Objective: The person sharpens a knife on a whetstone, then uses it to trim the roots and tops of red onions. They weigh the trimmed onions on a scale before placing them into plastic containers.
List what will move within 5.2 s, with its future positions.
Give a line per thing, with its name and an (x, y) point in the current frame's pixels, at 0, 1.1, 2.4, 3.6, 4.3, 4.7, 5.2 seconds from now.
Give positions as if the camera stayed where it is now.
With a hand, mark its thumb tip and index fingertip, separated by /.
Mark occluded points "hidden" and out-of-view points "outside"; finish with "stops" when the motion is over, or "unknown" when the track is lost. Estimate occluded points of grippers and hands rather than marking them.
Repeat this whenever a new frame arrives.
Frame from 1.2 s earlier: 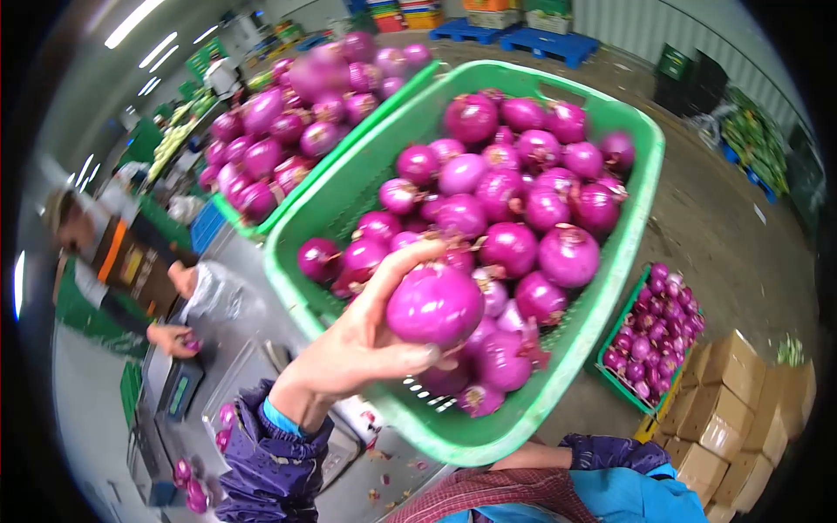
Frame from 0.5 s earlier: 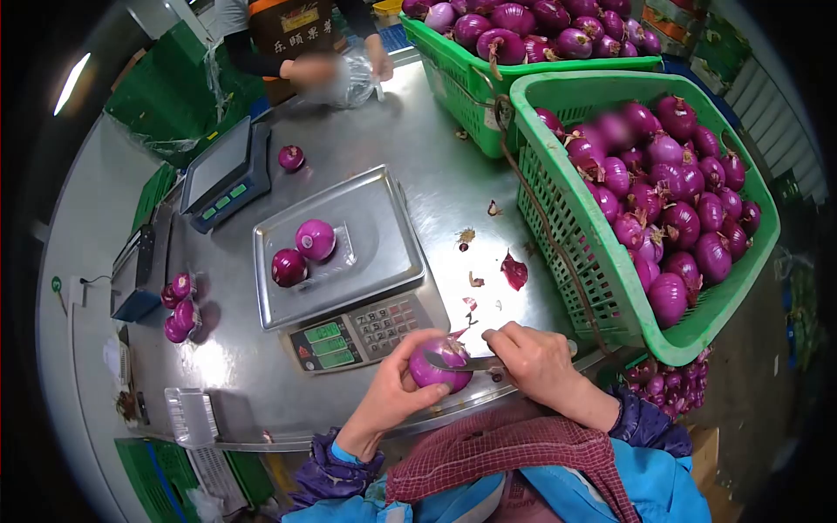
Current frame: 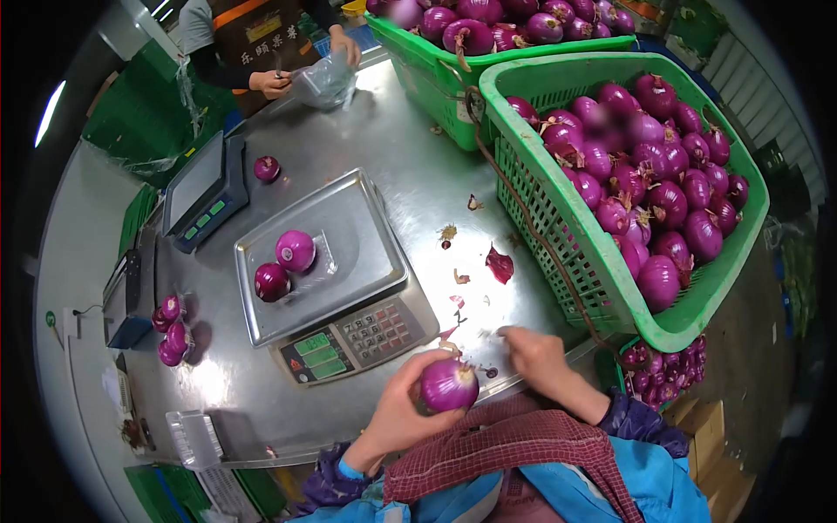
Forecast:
large purple onion: (449, 386) (443, 379) (443, 377) (352, 306) (293, 279) stops
paring knife: (498, 333) (498, 334) (473, 371) (395, 294) hidden hidden (279, 222)
left hand: (459, 412)/(446, 353) (450, 396)/(442, 343) (395, 354)/(438, 342) (297, 269)/(276, 246) (302, 305)/(290, 274) (280, 286)/(262, 263) (261, 296)/(247, 276)
right hand: (515, 349)/(507, 337) (495, 361)/(487, 342) (491, 360)/(479, 337) (367, 299)/(371, 296) (286, 252)/(281, 226) (286, 249)/(288, 225) (283, 245)/(287, 226)

